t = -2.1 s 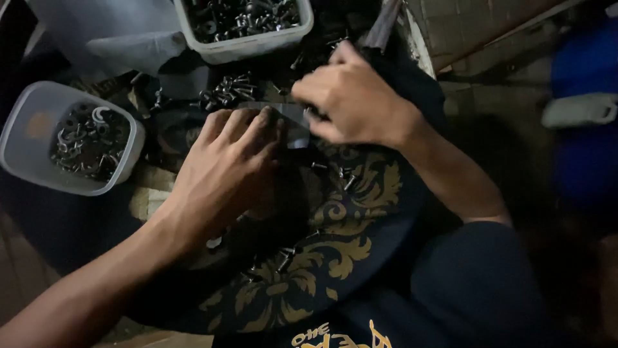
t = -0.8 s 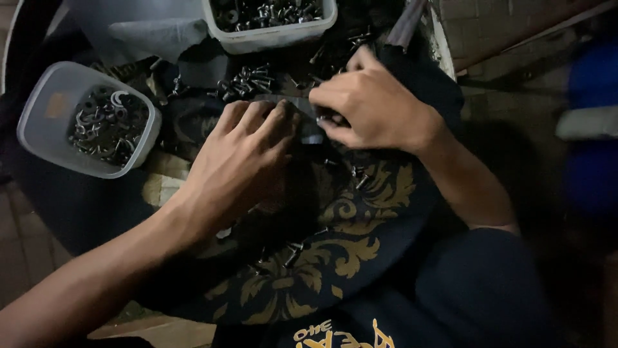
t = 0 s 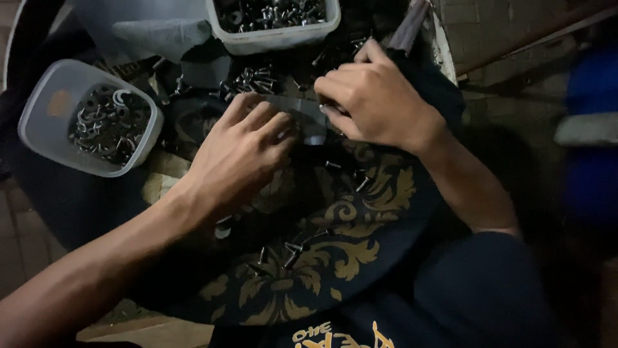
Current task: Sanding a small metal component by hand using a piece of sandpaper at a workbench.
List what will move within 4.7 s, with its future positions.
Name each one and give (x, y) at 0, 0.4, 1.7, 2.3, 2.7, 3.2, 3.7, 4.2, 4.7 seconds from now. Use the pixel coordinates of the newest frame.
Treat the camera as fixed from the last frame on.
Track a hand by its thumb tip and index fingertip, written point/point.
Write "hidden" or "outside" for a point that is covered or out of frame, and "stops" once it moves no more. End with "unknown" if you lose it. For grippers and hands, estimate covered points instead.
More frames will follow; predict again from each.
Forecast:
left hand: (279, 150)/(297, 131) (283, 149)/(296, 134) (270, 144)/(294, 117) (268, 144)/(281, 127) (277, 118)/(283, 96) (266, 124)/(282, 92) (273, 103)/(264, 71) (268, 110)/(267, 68) (273, 104)/(248, 50)
right hand: (323, 108)/(329, 100) (324, 133)/(324, 128) (323, 129)/(305, 126) (313, 120)/(307, 119) (315, 96)/(329, 88) (325, 73)/(340, 68) (324, 64)/(346, 65) (304, 115)/(302, 109) (306, 98)/(304, 87)

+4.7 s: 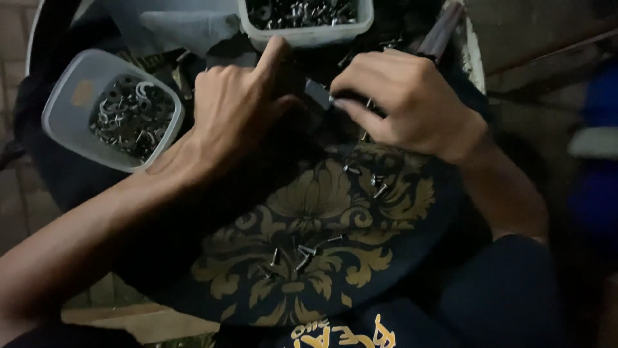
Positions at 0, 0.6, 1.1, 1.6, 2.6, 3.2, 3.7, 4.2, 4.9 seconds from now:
left hand: (296, 103)/(276, 46) (287, 108)/(313, 83) (261, 115)/(293, 94) (293, 96)/(309, 88) (306, 106)/(305, 106) (312, 106)/(305, 109) (307, 116)/(299, 112) (308, 119)/(302, 107) (309, 118)/(302, 107)
right hand: (334, 101)/(335, 90) (327, 92)/(321, 81) (320, 84)/(315, 74) (331, 109)/(321, 90) (335, 119)/(327, 102) (336, 117)/(331, 102) (335, 124)/(330, 111) (334, 122)/(335, 112) (334, 113)/(333, 100)

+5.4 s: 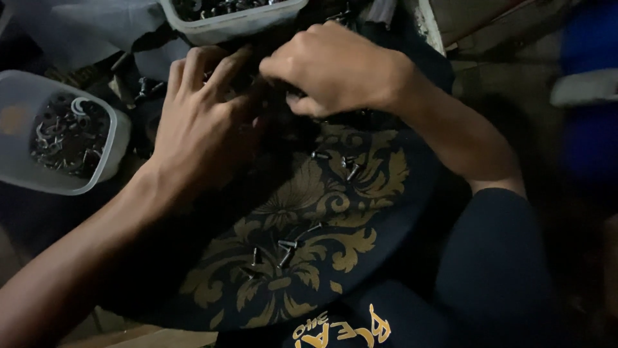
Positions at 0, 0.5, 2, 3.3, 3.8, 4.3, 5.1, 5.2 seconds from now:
left hand: (265, 113)/(262, 94) (264, 115)/(252, 103) (267, 120)/(258, 94) (263, 126)/(251, 104) (268, 120)/(255, 100) (268, 119)/(254, 103) (265, 120)/(261, 93) (264, 121)/(259, 95)
right hand: (289, 99)/(281, 78) (291, 98)/(284, 82) (290, 99)/(286, 86) (298, 116)/(291, 106) (295, 114)/(283, 99) (289, 107)/(280, 85) (290, 107)/(285, 93) (287, 103)/(283, 88)

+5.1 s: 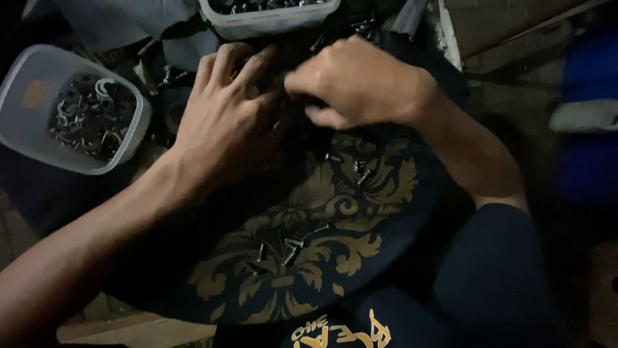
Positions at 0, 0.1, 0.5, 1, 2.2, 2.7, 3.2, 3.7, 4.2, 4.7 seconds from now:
left hand: (285, 117)/(284, 91) (284, 119)/(281, 93) (283, 113)/(283, 77) (285, 116)/(278, 92) (285, 117)/(282, 91) (286, 121)/(276, 99) (286, 126)/(284, 93) (278, 120)/(279, 80) (272, 108)/(263, 72) (272, 111)/(262, 81)
right hand: (309, 107)/(305, 93) (307, 103)/(304, 88) (311, 113)/(306, 99) (308, 111)/(292, 92) (306, 113)/(294, 89) (309, 119)/(300, 94) (308, 108)/(298, 87) (313, 112)/(294, 87) (312, 124)/(307, 102) (314, 117)/(309, 103)

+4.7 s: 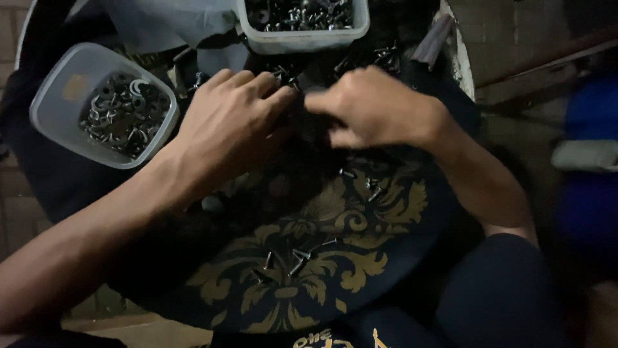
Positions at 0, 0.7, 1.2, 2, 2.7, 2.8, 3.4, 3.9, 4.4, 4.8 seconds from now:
gray piece of sandpaper: (309, 97) (309, 97) (309, 97) (309, 97) (309, 97) (309, 97) (309, 97) (309, 97) (329, 109) (330, 105)
small round metal component: hidden hidden hidden (316, 104) (316, 101) (319, 107) (306, 87) (306, 84) (308, 86) (301, 78)
left hand: (294, 125)/(288, 96) (293, 128)/(289, 99) (297, 127)/(292, 104) (323, 109)/(319, 90) (314, 113)/(309, 91) (319, 111)/(304, 98) (312, 88)/(305, 85) (296, 80)/(307, 75) (309, 87)/(304, 78) (298, 77)/(297, 75)
right hand: (332, 134)/(329, 120) (327, 129)/(319, 110) (331, 115)/(327, 95) (320, 105)/(311, 97) (319, 94)/(313, 84) (319, 102)/(316, 89) (305, 78)/(337, 61) (290, 135)/(305, 56) (294, 133)/(311, 58) (313, 117)/(315, 71)

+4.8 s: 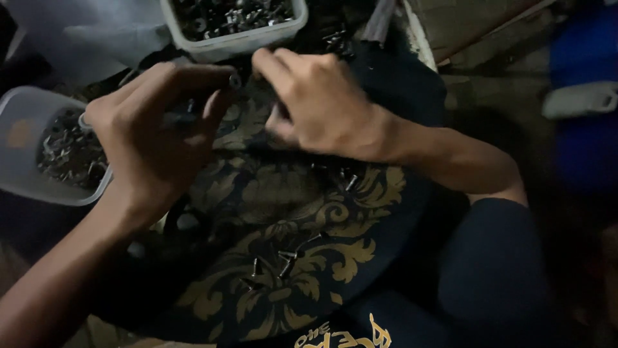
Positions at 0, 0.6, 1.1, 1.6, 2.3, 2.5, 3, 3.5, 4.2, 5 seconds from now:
gray piece of sandpaper: (263, 104) (209, 38) (162, 89) (160, 91) (137, 84) (128, 64) (133, 59) (133, 53) (114, 57) (192, 69)
small round metal component: (235, 81) (192, 70) (210, 86) (213, 92) (206, 70) (198, 61) (189, 55) (193, 57) (170, 42) (230, 85)
left hand: (232, 81)/(229, 80) (196, 72)/(183, 67) (211, 92)/(209, 85) (213, 96)/(213, 90) (212, 83)/(206, 74) (207, 75)/(199, 68) (198, 67)/(194, 62) (203, 70)/(198, 63) (180, 58)/(184, 54) (226, 82)/(221, 84)
right hand: (270, 116)/(258, 70) (297, 22)/outside (278, 63)/(295, 68) (266, 77)/(271, 63) (290, 47)/(250, 7) (266, 64)/(287, 61) (252, 70)/(271, 60) (245, 63)/(268, 36) (257, 82)/outside (247, 76)/(242, 1)

